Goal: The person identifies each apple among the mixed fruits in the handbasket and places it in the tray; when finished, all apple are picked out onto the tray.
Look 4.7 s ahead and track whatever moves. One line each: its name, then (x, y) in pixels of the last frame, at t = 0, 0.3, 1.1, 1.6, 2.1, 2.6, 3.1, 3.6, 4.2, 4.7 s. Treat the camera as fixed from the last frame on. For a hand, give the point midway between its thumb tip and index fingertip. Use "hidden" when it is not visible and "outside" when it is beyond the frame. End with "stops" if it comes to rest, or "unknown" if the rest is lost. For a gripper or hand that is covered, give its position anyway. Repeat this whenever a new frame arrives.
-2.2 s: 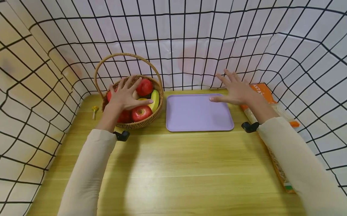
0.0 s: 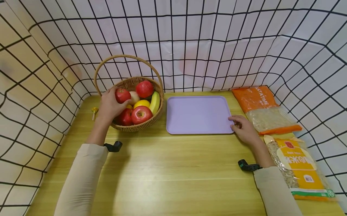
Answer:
red apple: (123, 97) (124, 96) (126, 97) (136, 98) (156, 100) (177, 106) (186, 106) (183, 101) stops
left hand: (128, 94) (129, 94) (131, 94) (141, 96) (162, 98) (182, 105) (191, 104) (187, 99) stops

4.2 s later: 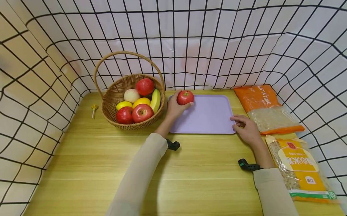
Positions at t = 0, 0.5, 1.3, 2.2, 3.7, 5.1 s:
left hand: (189, 96) (190, 97) (179, 99) (151, 85) (147, 81) (147, 85)

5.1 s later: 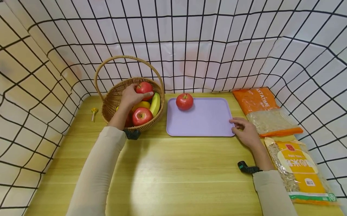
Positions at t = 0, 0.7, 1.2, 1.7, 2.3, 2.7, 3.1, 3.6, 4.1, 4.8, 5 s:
red apple: (144, 91) (143, 90) (144, 92) (157, 94) (184, 97) (199, 99) (204, 100) stops
left hand: (146, 88) (147, 89) (149, 90) (162, 92) (187, 94) (201, 96) (207, 98) (207, 99) (206, 101) (200, 107) (193, 110)

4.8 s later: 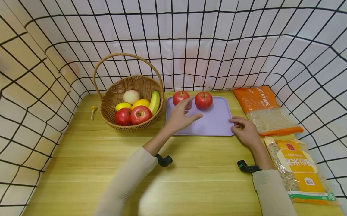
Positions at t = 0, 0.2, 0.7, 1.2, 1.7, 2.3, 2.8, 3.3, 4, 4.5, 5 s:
red apple: (141, 115) (141, 115) (141, 115) (141, 115) (141, 115) (141, 115) (142, 116) (142, 114) (140, 110) (136, 106) (145, 105)
left hand: (200, 106) (193, 109) (165, 108) (151, 109) (147, 111) (145, 113) (147, 114) (148, 111) (145, 106) (142, 102) (151, 103)

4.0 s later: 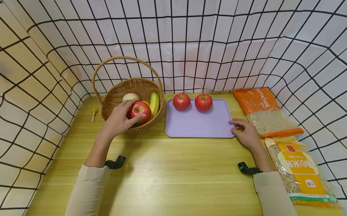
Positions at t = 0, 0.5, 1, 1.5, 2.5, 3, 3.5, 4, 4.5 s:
red apple: (140, 112) (137, 108) (145, 107) (166, 109) (183, 116) stops
left hand: (145, 108) (142, 104) (151, 105) (172, 107) (189, 113) (188, 113) (187, 114) (181, 121) (155, 115)

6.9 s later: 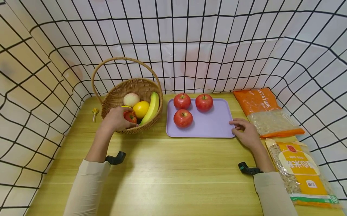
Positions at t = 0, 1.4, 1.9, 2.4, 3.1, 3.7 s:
dark red apple: (129, 117) (131, 112) (139, 109) (151, 106) (181, 109) (205, 114)
left hand: (139, 118) (139, 110) (145, 106) (157, 103) (187, 106) (212, 110)

